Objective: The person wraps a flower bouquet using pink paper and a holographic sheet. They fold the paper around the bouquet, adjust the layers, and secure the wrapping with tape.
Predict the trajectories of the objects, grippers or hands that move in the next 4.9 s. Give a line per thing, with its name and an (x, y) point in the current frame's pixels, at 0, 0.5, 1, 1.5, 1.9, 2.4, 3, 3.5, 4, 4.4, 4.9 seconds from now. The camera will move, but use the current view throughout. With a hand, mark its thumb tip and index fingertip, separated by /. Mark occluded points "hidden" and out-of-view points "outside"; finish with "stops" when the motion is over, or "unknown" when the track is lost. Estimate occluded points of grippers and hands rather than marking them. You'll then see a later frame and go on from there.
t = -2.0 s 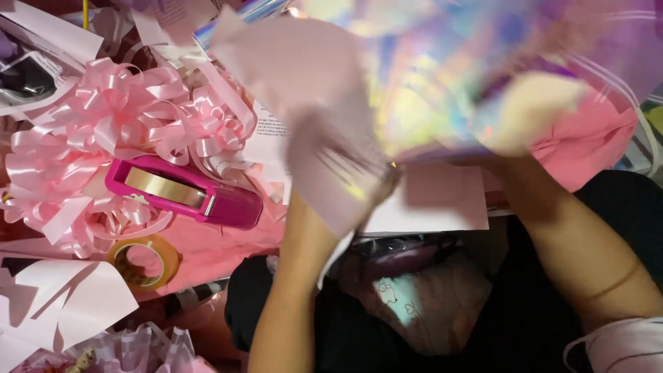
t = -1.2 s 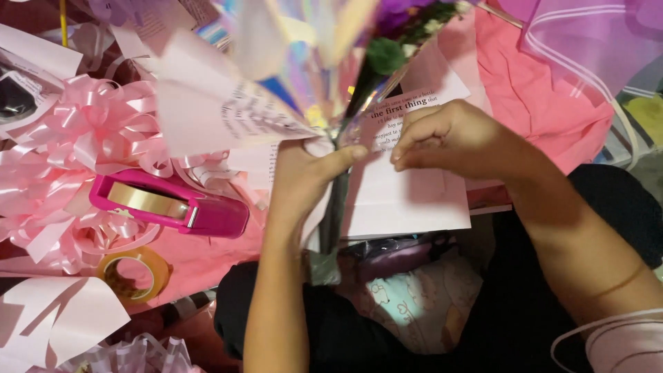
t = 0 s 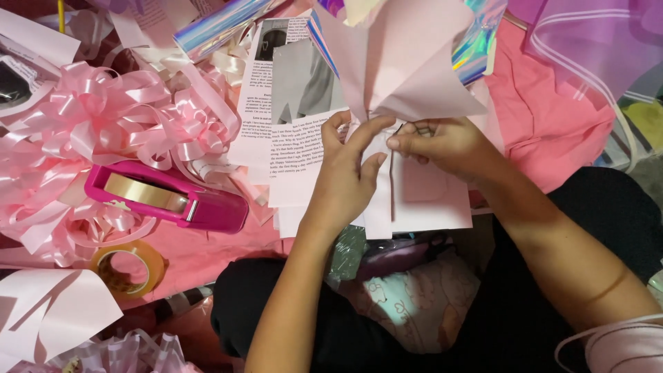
flower bouquet in pink and holographic wrap: (385, 88) (401, 97) (406, 76) (365, 112) (398, 65) (491, 16) (508, 22) stops
pink paper sheet with magazine print: (321, 109) (321, 109) (321, 109) (321, 109) (321, 109) (360, 100) (368, 104) (369, 103) (366, 104) (364, 95) (410, 87)
left hand: (380, 157)/(390, 118) (385, 164)/(397, 122) (411, 174)/(386, 139) (306, 140)/(288, 140) (267, 118)/(231, 93) (377, 209)/(370, 178) (381, 180)/(375, 163) (370, 169)/(371, 168) (373, 169)/(372, 169) (368, 159)/(370, 158) (349, 157)/(298, 89)
right hand: (394, 143)/(400, 144) (383, 142)/(389, 152) (393, 137)/(400, 128) (379, 163)/(386, 121) (415, 125)/(415, 107) (508, 37)/(514, 21) (405, 186)/(409, 160) (412, 154)/(428, 161) (411, 171)/(413, 163) (421, 147)/(421, 142) (517, 110)/(512, 87)

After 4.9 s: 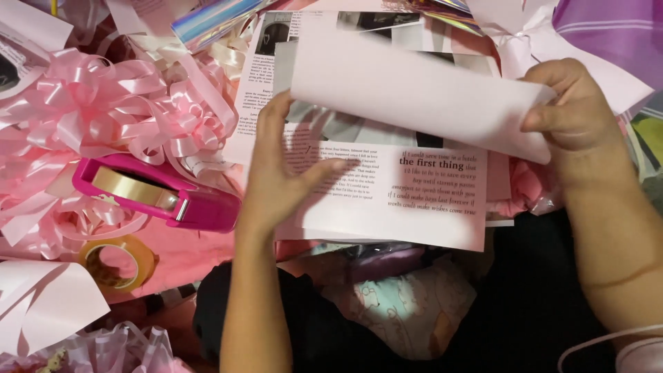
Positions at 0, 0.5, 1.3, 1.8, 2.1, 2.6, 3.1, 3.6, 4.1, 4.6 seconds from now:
pink paper sheet with magazine print: (414, 91) (428, 99) (383, 143) (374, 169) (366, 158) (379, 155) (385, 135) (368, 133) (424, 107) (402, 156)
left hand: (346, 166)/(296, 90) (319, 152)/(316, 128) (282, 126)/(278, 119) (295, 187)/(279, 137) (297, 177)/(300, 165) (342, 162)/(321, 132) (329, 158)/(326, 114) (388, 186)/(386, 203) (317, 129)/(303, 115) (338, 153)/(308, 146)
right hand: (525, 123)/(521, 98) (531, 69)/(531, 37) (477, 89)/(462, 62) (435, 150)/(424, 129) (433, 137)/(423, 120) (428, 148)/(415, 115) (426, 143)/(419, 117) (404, 185)/(402, 153) (499, 81)/(513, 58) (454, 106)/(446, 96)

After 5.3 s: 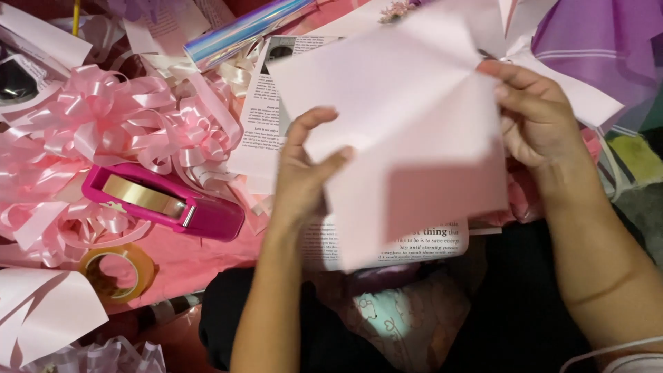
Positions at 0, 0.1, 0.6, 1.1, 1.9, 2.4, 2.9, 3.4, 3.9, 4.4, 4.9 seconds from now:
pink paper sheet with magazine print: (394, 135) (404, 152) (377, 156) (378, 157) (377, 152) (365, 168) (365, 178) (368, 169) (385, 166) (383, 171) (382, 174)
left hand: (344, 148)/(323, 114) (315, 147)/(307, 131) (311, 176)/(295, 133) (325, 166)/(315, 120) (367, 129)/(338, 95) (405, 92)/(399, 70) (357, 91)/(363, 102) (350, 80)/(356, 88) (325, 104)/(322, 72) (322, 108)/(330, 94) (323, 108)/(323, 108)
right hand: (501, 94)/(490, 68) (474, 106)/(466, 79) (435, 158)/(427, 115) (423, 150)/(418, 114) (398, 157)/(388, 127) (405, 154)/(391, 129) (409, 193)/(389, 155) (434, 194)/(405, 169) (462, 143)/(456, 144) (448, 152)/(447, 156) (461, 147)/(462, 148)

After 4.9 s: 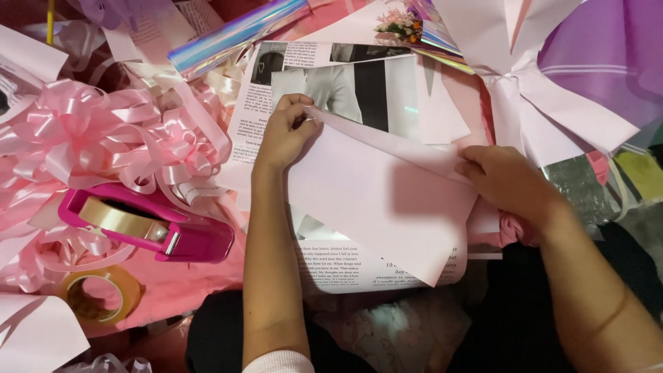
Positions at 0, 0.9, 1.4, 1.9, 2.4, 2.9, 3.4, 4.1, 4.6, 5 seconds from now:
pink paper sheet with magazine print: (378, 192) (378, 193) (369, 198) (342, 192) (323, 187) (328, 193) (331, 187) (328, 183) (330, 181) (346, 184)
left hand: (316, 122)/(316, 122) (309, 123)/(306, 128) (309, 123)/(305, 127) (389, 183)/(381, 161) (391, 225)/(374, 178) (301, 180)/(266, 179) (305, 159)/(275, 138) (293, 158)/(281, 141) (310, 184)/(297, 137) (348, 173)/(326, 120)
right hand: (461, 165)/(462, 165) (454, 160)/(465, 170) (448, 180)/(450, 185) (430, 202)/(431, 189) (388, 200)/(373, 188) (372, 206)/(366, 186) (362, 177)/(360, 165) (361, 180)/(354, 146) (368, 179)/(352, 144) (358, 196)/(348, 136)

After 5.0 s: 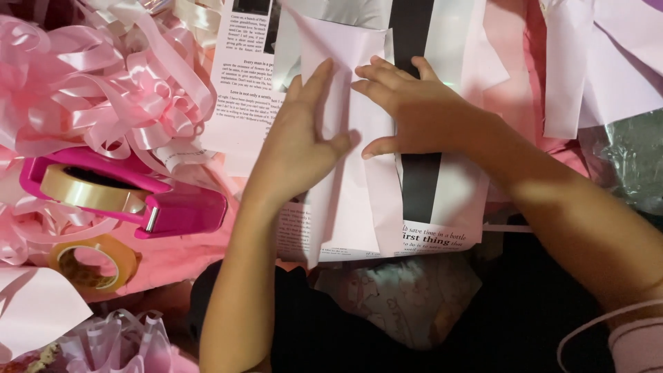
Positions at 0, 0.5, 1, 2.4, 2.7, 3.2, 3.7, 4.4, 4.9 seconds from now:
pink paper sheet with magazine print: (352, 145) (336, 139) (352, 146) (363, 130) (358, 134) (338, 137) (348, 126) stops
left hand: (356, 134)/(327, 63) (281, 59)/(288, 55) (317, 48)/outside (393, 192)/(371, 138) (342, 190)/(349, 160) (345, 163)/(314, 137) (327, 148)/(307, 151) (278, 135)/(282, 130) (351, 140)/(332, 111)
right hand: (367, 157)/(356, 83) (367, 156)/(353, 90) (367, 158)/(351, 93) (404, 93)/(390, 78) (423, 109)/(426, 118) (405, 86)/(403, 84) (405, 64)/(410, 66) (413, 78)/(412, 58) (410, 74)/(391, 45)

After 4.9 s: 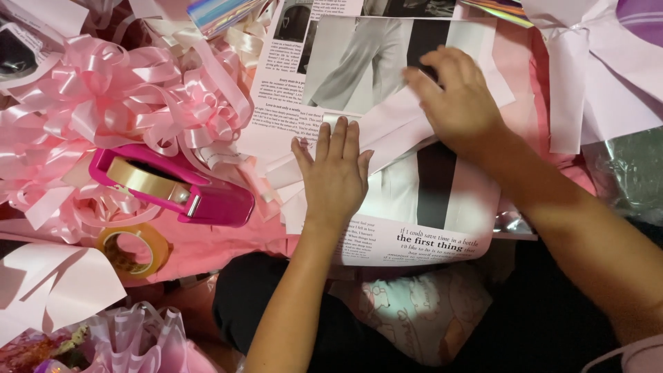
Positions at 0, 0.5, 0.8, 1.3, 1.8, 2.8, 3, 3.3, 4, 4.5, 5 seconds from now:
pink paper sheet with magazine print: (363, 140) (364, 144) (363, 146) (371, 148) (389, 191) (405, 186) (412, 198) (417, 192) (427, 204) (424, 207) (432, 228)
left hand: (369, 151)/(353, 125) (358, 158)/(338, 130) (333, 164)/(299, 143) (348, 160)/(334, 128) (386, 209)/(372, 230) (384, 200)/(380, 191) (388, 212)/(376, 196) (393, 211)/(405, 195) (422, 225)/(416, 206) (425, 227)/(403, 210) (445, 253)/(434, 218)
right hand: (425, 95)/(408, 70) (390, 155)/(394, 105) (411, 131)/(419, 91) (363, 148)/(356, 126) (401, 171)/(397, 158) (433, 172)/(432, 155) (421, 194)/(428, 180) (433, 191)/(436, 182) (426, 189)/(433, 185) (430, 184)/(430, 181) (441, 166)/(446, 161)

